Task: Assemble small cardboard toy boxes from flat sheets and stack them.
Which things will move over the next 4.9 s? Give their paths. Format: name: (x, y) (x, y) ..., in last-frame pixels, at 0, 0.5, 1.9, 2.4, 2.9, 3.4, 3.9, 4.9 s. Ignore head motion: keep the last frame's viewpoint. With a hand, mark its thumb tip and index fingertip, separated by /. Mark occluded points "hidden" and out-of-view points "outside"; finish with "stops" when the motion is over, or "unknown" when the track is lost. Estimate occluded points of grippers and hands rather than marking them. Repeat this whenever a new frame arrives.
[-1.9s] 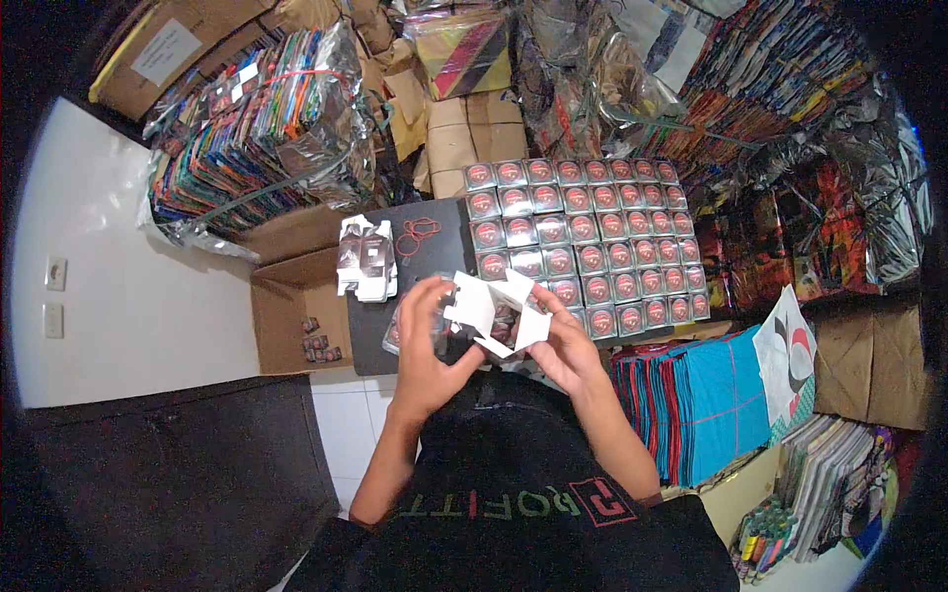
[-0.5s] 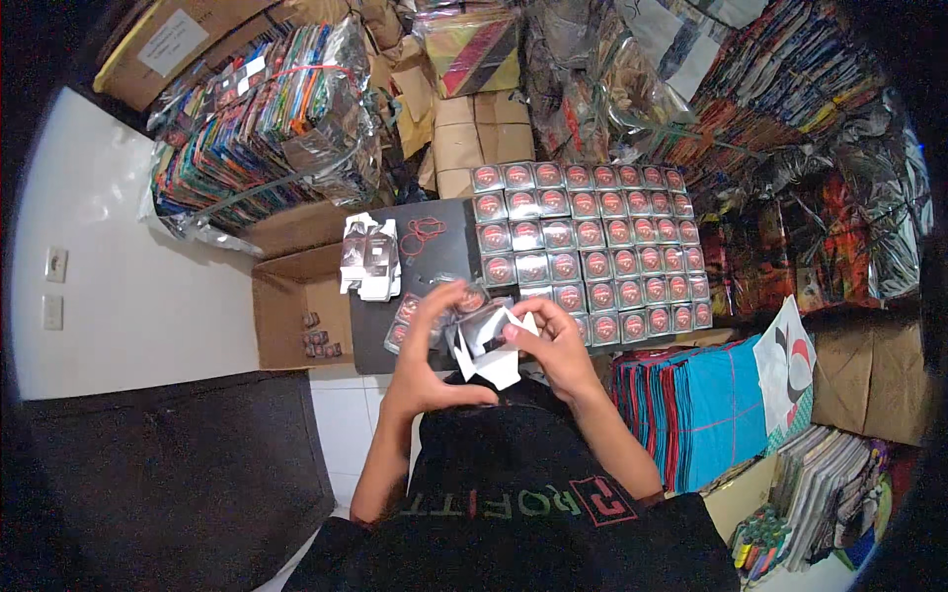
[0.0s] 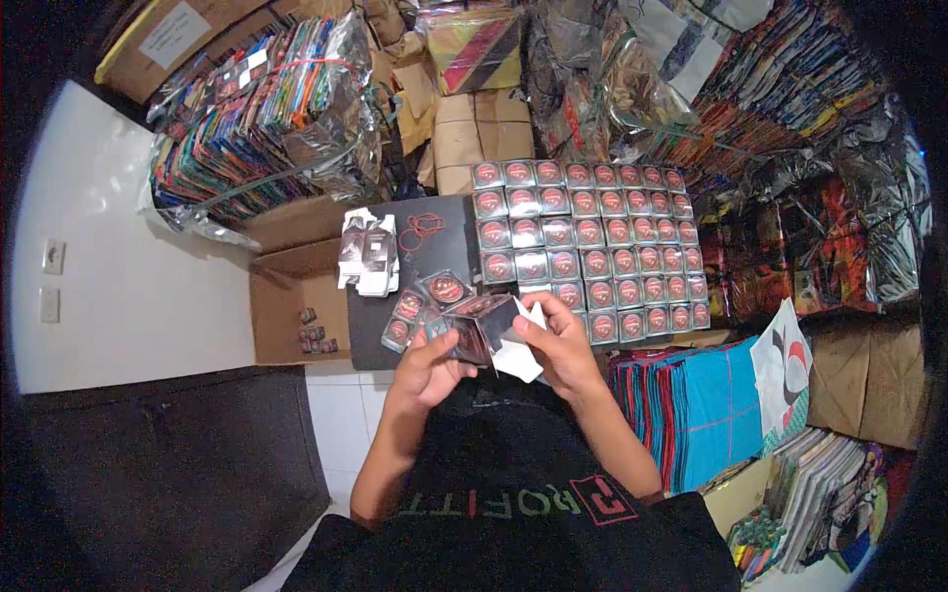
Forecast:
small dark toy box with red logo: (483, 329) (487, 330) (476, 327) (470, 312) (465, 310) (463, 311) (459, 310) (457, 316)
left hand: (449, 332)/(463, 310) (477, 337)/(482, 302) (451, 332)/(466, 299) (467, 335)/(464, 296) (473, 339)/(468, 306) (457, 337)/(453, 292) (453, 335)/(447, 290) (467, 355)/(455, 312)
right hand: (515, 320)/(518, 308) (513, 323)/(537, 306) (515, 347)/(504, 323) (503, 340)/(508, 300) (503, 335)/(500, 296) (500, 339)/(508, 287) (491, 358)/(485, 319) (506, 332)/(513, 324)

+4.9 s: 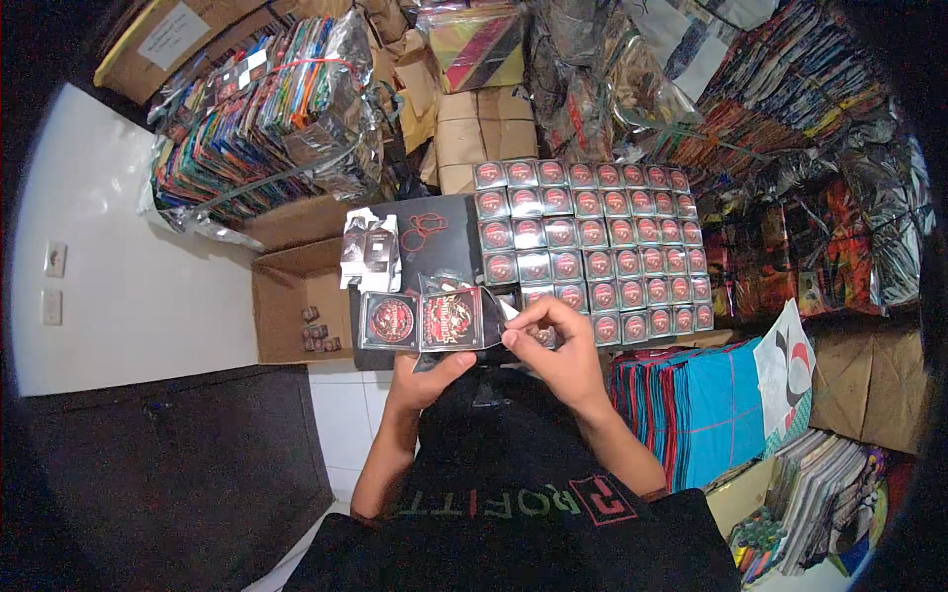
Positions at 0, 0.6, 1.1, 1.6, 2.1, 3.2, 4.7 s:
left hand: (468, 358)/(455, 315) (468, 359)/(464, 309) (460, 343)/(459, 296) (454, 340)/(453, 296) (450, 344)/(454, 300) (423, 338)/(450, 301) (438, 344)/(449, 299)
right hand: (507, 336)/(513, 328) (498, 338)/(525, 307) (503, 341)/(504, 322) (494, 359)/(498, 328) (494, 363)/(497, 330) (511, 378)/(499, 346) (497, 363)/(496, 341)

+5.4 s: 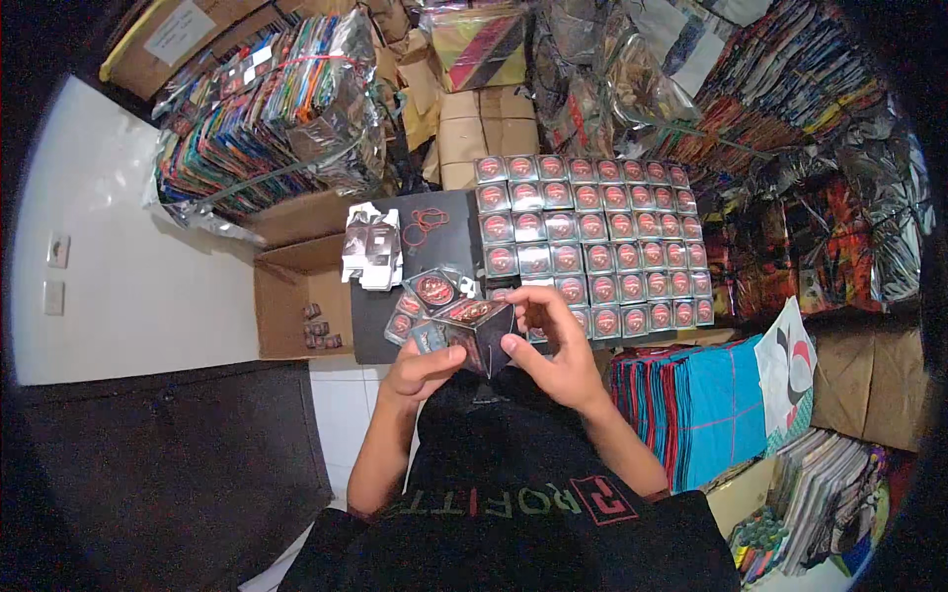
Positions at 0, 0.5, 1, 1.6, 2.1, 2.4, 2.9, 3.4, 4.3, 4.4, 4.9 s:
small dark toy box with red logo: (477, 330) (481, 327) (488, 334) (501, 313) (496, 318) (493, 338) (504, 331) (482, 338) (489, 342) (482, 333) (493, 332)
left hand: (454, 352)/(471, 308) (468, 351)/(478, 311) (452, 347)/(451, 287) (467, 317)/(455, 286) (456, 315)/(468, 309) (467, 322)/(470, 311) (491, 352)/(477, 297) (501, 367)/(491, 304) (512, 371)/(500, 309) (509, 357)/(487, 297) (486, 359)/(475, 294)
right hand: (503, 344)/(511, 301) (499, 345)/(511, 291) (505, 361)/(505, 302) (512, 333)/(524, 280) (505, 350)/(517, 293) (490, 374)/(514, 298) (493, 381)/(505, 314) (502, 357)/(512, 332) (511, 346)/(515, 315) (501, 366)/(506, 314) (492, 376)/(512, 298)

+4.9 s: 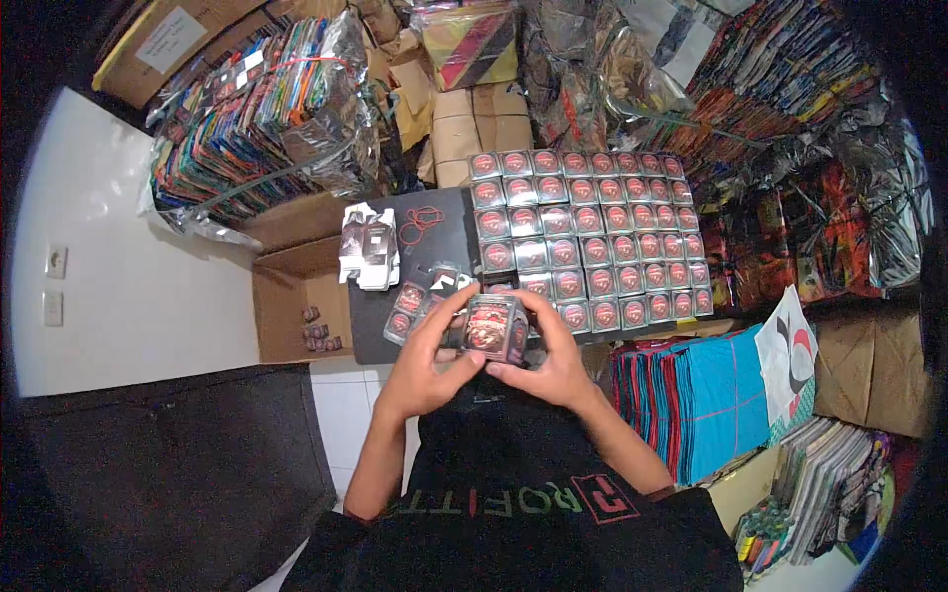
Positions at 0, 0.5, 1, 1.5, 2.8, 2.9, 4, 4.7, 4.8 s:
small dark toy box with red logo: (492, 327) (495, 342) (502, 348) (504, 347) (499, 290) (500, 289) (503, 290) stops
left hand: (485, 355)/(472, 289) (489, 388)/(478, 309) (496, 385)/(483, 317) (492, 377)/(483, 307) (490, 315)/(478, 276) (491, 314)/(479, 275) (474, 308)/(470, 267) (403, 321)/(396, 304) (407, 322)/(403, 306)
right hand: (492, 371)/(509, 292) (500, 382)/(505, 305) (507, 381)/(509, 312) (509, 381)/(512, 315) (521, 318)/(519, 292) (521, 318)/(519, 293) (520, 319)/(518, 293) (444, 325)/(445, 321) (444, 326)/(450, 318)

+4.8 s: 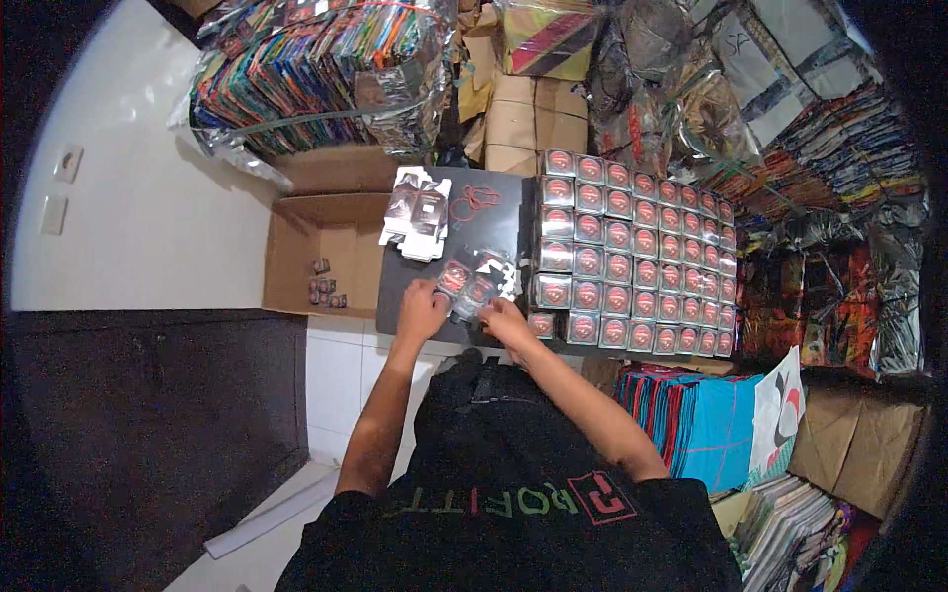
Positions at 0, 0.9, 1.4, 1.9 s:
left hand: (439, 298)/(437, 281) (449, 300)/(445, 288) (450, 304)/(443, 297) (454, 278)/(445, 246)
right hand: (476, 310)/(481, 303) (481, 308)/(494, 296) (481, 303)/(488, 292) (486, 327)/(481, 304)

